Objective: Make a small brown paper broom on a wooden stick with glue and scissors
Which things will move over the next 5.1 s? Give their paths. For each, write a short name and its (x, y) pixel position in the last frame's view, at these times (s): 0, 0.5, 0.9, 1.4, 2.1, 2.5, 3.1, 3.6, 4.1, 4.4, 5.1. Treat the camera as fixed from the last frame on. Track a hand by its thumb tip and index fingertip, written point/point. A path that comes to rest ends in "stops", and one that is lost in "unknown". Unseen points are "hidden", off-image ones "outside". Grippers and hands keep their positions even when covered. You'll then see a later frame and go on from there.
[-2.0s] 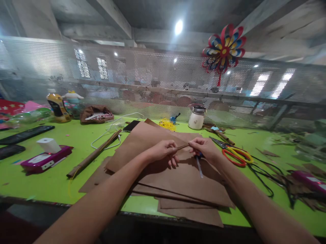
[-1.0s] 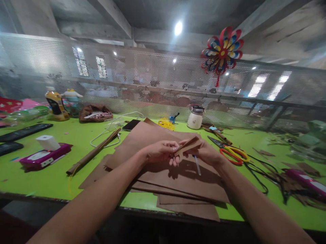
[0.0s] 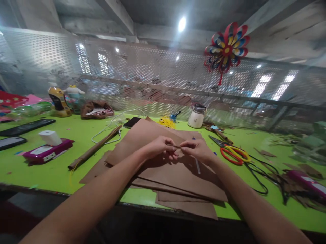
left hand: (179, 151)/(177, 151) (178, 152)/(180, 154) (178, 150)/(180, 158) (179, 151)/(179, 157) (180, 152)/(178, 157) (181, 152)/(177, 156) (184, 152)/(179, 154) (182, 149)/(178, 151) (185, 149)/(180, 151) (184, 150)/(179, 150) (182, 150)/(177, 152)
right hand: (182, 151)/(178, 150) (181, 152)/(176, 151) (180, 152)/(175, 154) (180, 152)/(177, 152) (181, 152)/(186, 155) (182, 151)/(186, 156) (182, 149)/(185, 153) (189, 141)/(188, 144) (182, 145)/(183, 148) (183, 144)/(184, 147) (187, 141)/(187, 145)

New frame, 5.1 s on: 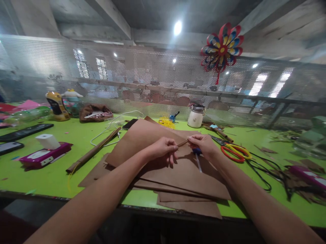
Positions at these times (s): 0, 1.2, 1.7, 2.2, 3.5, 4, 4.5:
folded brown paper strip: (182, 144) (183, 151) (177, 161) (177, 162) (179, 164) (179, 154) (179, 151)
left hand: (182, 148)/(177, 151) (176, 139)/(178, 142) (178, 160)/(175, 163) (175, 163)/(176, 164) (175, 166)/(174, 167) (182, 157)/(177, 166) (182, 156)/(176, 162)
right hand: (187, 139)/(187, 143) (182, 150)/(185, 155) (179, 160)/(182, 164) (180, 162)/(178, 165) (186, 171)/(189, 174) (186, 156)/(184, 155) (186, 149)/(184, 149)

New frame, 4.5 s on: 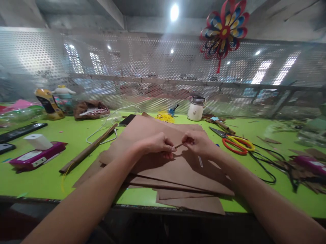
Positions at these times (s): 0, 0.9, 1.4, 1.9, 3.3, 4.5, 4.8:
folded brown paper strip: (178, 146) (180, 142) (180, 142) (179, 141) (179, 143) (184, 143) (185, 145)
left hand: (180, 151)/(175, 158) (177, 146)/(176, 151) (180, 146)/(176, 154) (179, 146)/(176, 152) (182, 144)/(181, 152) (184, 152)/(181, 153) (185, 154)/(186, 148)
right hand: (185, 143)/(183, 144) (184, 145)/(180, 139) (184, 144)/(181, 141) (183, 140)/(181, 136) (182, 139)/(183, 139) (186, 132)/(193, 139) (186, 132)/(194, 139)

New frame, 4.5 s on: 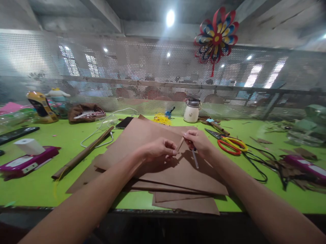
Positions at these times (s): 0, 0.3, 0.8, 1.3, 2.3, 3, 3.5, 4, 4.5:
folded brown paper strip: (180, 145) (181, 147) (176, 149) (169, 134) (166, 131) (161, 123) (153, 116) (159, 119) (159, 119)
scissors with red and yellow handles: (226, 142) (226, 142) (226, 142) (226, 142) (228, 138) (233, 125) (195, 137) (199, 141) (199, 142)
left hand: (180, 154)/(177, 155) (181, 156)/(181, 150) (179, 149)/(176, 145) (171, 136)/(167, 134) (166, 133)/(165, 133) (163, 126)/(162, 123) (154, 117)/(153, 115) (160, 120)/(159, 117) (161, 121)/(160, 117)
right hand: (182, 135)/(189, 142) (182, 135)/(189, 141) (181, 132)/(183, 141) (195, 125)/(197, 131) (226, 142)/(222, 134) (227, 136)/(224, 124) (187, 147)/(188, 135) (186, 153)/(188, 141) (187, 153)/(189, 141)

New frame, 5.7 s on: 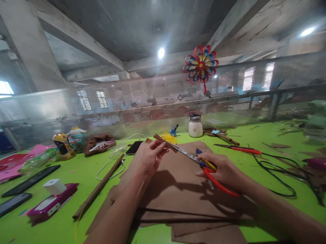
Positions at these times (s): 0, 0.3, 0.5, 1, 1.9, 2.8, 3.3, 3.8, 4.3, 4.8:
folded brown paper strip: (166, 143) (166, 143) (168, 144) (170, 145) (171, 146) (171, 146) (172, 149) (175, 151) stops
left hand: (167, 144)/(166, 142) (166, 144)/(166, 142) (169, 145)/(168, 142) (170, 147)/(168, 143) (171, 148)/(170, 147) (171, 148)/(170, 146) (173, 150)/(173, 148) (176, 152)/(176, 150) stops
right hand: (199, 174)/(197, 161) (200, 173)/(197, 161) (199, 173)/(197, 161) (199, 173)/(196, 162) (197, 175)/(194, 163) (197, 175)/(195, 164) (196, 176)/(194, 162) stops

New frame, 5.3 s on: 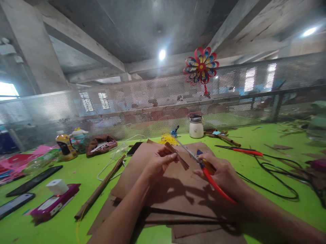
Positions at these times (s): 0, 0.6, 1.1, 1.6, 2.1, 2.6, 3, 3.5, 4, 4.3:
folded brown paper strip: (177, 155) (178, 157) (177, 157) (180, 163) (183, 168) (184, 168) stops
scissors with red and yellow handles: (203, 165) (230, 154) (232, 160) stops
left hand: (177, 156)/(177, 153) (178, 157)/(176, 156) (177, 162)/(177, 157) (184, 161)/(188, 167) (186, 164)/(191, 169) (188, 171)/(195, 169) (188, 170)/(192, 167) (186, 164)/(192, 171) (187, 160)/(189, 169) (190, 164)/(193, 171)
right hand: (196, 171)/(197, 162) (227, 152)/(229, 149) (226, 148)/(227, 146) (184, 156)/(183, 159) (188, 158)/(190, 161) (191, 158)/(190, 159) (191, 153)/(191, 158) (190, 158)/(192, 161) (189, 158)/(192, 161) (188, 161)/(190, 161)

